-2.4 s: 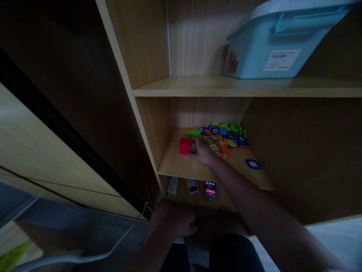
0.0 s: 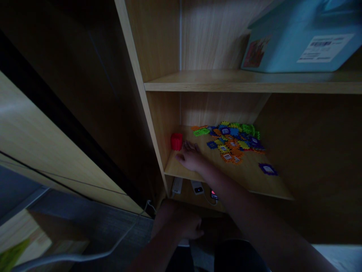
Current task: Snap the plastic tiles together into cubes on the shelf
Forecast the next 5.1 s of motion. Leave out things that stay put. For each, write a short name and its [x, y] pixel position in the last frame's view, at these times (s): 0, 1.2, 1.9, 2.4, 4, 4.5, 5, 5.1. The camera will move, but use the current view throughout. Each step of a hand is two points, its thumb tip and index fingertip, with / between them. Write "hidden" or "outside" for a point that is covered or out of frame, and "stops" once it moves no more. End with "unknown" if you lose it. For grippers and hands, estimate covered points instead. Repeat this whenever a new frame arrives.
orange tile with white center: [227, 157] [227, 157] [227, 157] [227, 157] [229, 160] [224, 164] [225, 168] [225, 168]
right hand: [176, 156]/[181, 145] [176, 156]/[181, 142] [177, 156]/[182, 137] [177, 156]/[182, 136] [227, 161]/[229, 158] [228, 163]/[223, 159] [228, 165]/[219, 162] [231, 164]/[223, 159]

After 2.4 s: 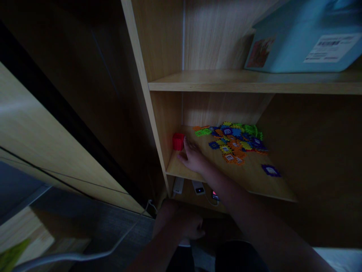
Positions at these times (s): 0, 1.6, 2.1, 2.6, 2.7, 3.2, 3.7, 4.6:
orange tile with white center: [230, 158] [232, 160] [227, 164] [228, 168] [228, 168] [228, 168] [228, 168] [216, 157]
orange tile with white center: [239, 159] hidden hidden hidden hidden [236, 160] [231, 159] [220, 155]
right hand: [178, 156]/[184, 136] [229, 162]/[231, 158] [231, 164]/[225, 160] [230, 166]/[221, 162] [233, 165]/[225, 160] [235, 162]/[239, 160] [233, 162]/[235, 157] [221, 160]/[221, 156]

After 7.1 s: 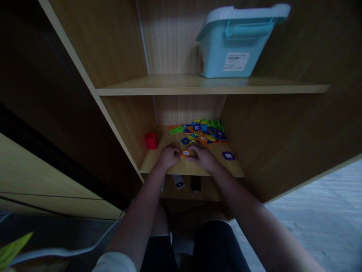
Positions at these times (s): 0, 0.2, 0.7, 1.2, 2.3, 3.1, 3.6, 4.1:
right hand: [187, 158]/[188, 152] [187, 158]/[188, 151] [190, 152]/[191, 152] [205, 148]/[204, 146] [203, 148]/[206, 146] [201, 148]/[206, 146] [202, 149]/[207, 145] [200, 147]/[206, 142]

